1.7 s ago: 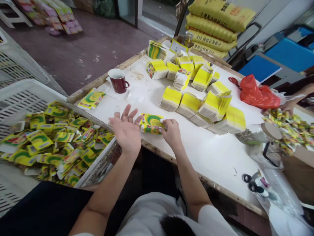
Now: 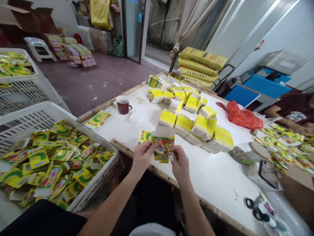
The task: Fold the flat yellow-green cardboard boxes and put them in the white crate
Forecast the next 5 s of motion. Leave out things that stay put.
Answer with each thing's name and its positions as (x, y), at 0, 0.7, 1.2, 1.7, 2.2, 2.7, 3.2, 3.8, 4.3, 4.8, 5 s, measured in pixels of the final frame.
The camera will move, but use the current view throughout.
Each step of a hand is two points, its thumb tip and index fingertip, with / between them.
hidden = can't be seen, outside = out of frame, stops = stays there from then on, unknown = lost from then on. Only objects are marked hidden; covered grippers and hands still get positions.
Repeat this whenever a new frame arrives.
yellow-green cardboard box: (162, 144) (162, 152) (168, 152) (167, 154) (168, 155) (165, 153) (164, 152) (165, 152) (163, 151) (70, 137) (61, 149)
left hand: (158, 142)/(160, 143) (170, 163)/(163, 143) (171, 161)/(167, 142) (172, 159)/(164, 140) (165, 164)/(166, 147) (161, 158)/(163, 145) (161, 160)/(162, 144) (165, 160)/(162, 144) (163, 158)/(163, 143) (62, 152)/(93, 124) (79, 142)/(102, 126)
right hand: (169, 151)/(168, 150) (173, 155)/(165, 156) (183, 150)/(182, 148) (184, 153)/(163, 145) (169, 154)/(165, 142) (171, 158)/(169, 146) (166, 161)/(171, 145) (169, 158)/(166, 152) (167, 157)/(168, 139) (166, 149)/(164, 142) (161, 144)/(160, 140)

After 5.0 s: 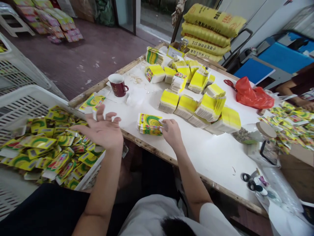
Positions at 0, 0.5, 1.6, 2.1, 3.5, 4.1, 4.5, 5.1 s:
yellow-green cardboard box: (152, 122) (158, 116) (160, 129) (165, 128) (172, 144) (174, 144) (170, 139) (165, 137)
left hand: (67, 128)/(92, 110) (111, 117)/(122, 114) (155, 127)/(155, 124) (161, 128)/(160, 135) (176, 150)/(169, 128) (169, 153)/(173, 135) (164, 146)/(166, 130) (162, 143)/(162, 130)
right hand: (161, 128)/(160, 123) (164, 126)/(167, 122) (168, 135)/(170, 135) (172, 133)/(173, 131) (180, 135)/(166, 139) (176, 138)/(164, 130) (175, 141)/(175, 126) (171, 144)/(166, 140)

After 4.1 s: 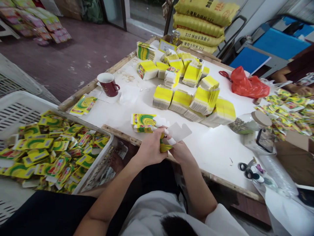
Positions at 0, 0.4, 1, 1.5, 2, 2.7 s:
yellow-green cardboard box: (167, 140) (163, 135) (158, 134) (160, 135) (159, 128) (12, 187)
left hand: (165, 150)/(167, 132) (159, 142)/(160, 127) (156, 140)/(156, 127) (160, 142)/(158, 128) (161, 135)/(154, 120) (31, 167)/(73, 106)
right hand: (168, 134)/(158, 127) (169, 137)/(168, 122) (165, 141)/(160, 137) (167, 143)/(163, 138) (167, 135)/(176, 115) (155, 126)/(154, 123)

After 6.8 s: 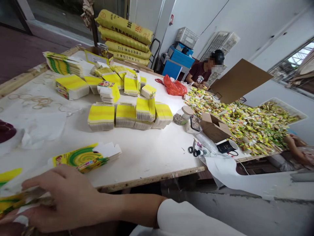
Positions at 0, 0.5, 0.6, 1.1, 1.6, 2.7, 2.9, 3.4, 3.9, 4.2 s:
yellow-green cardboard box: (17, 199) outside outside (16, 183) (40, 183) (3, 217) outside (52, 186) (71, 177) (75, 176)
right hand: (12, 228)/(16, 190) outside/(15, 194) unknown

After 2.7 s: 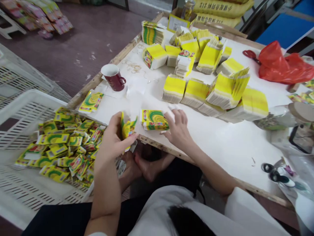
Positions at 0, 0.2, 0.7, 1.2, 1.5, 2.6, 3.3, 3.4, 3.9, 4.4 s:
yellow-green cardboard box: (129, 129) (126, 131) (145, 126) (153, 126) (155, 126) (155, 127) (156, 133) (158, 129) (153, 132) (157, 133)
left hand: (141, 135)/(131, 115) (136, 131)/(119, 111) (155, 133)/(140, 115) (152, 132)/(148, 120) (152, 131)/(150, 122) (157, 137)/(149, 123) (157, 139)/(154, 123) (156, 137)/(152, 123) (152, 139)/(149, 124) (158, 140)/(153, 124)
right hand: (162, 129)/(162, 113) (161, 126)/(152, 118) (161, 128)/(153, 115) (157, 125)/(157, 126) (161, 128)/(162, 130) (166, 131)/(163, 130) (162, 136)/(154, 122) (163, 133)/(157, 118) (162, 137)/(153, 133) (160, 139)/(157, 123)

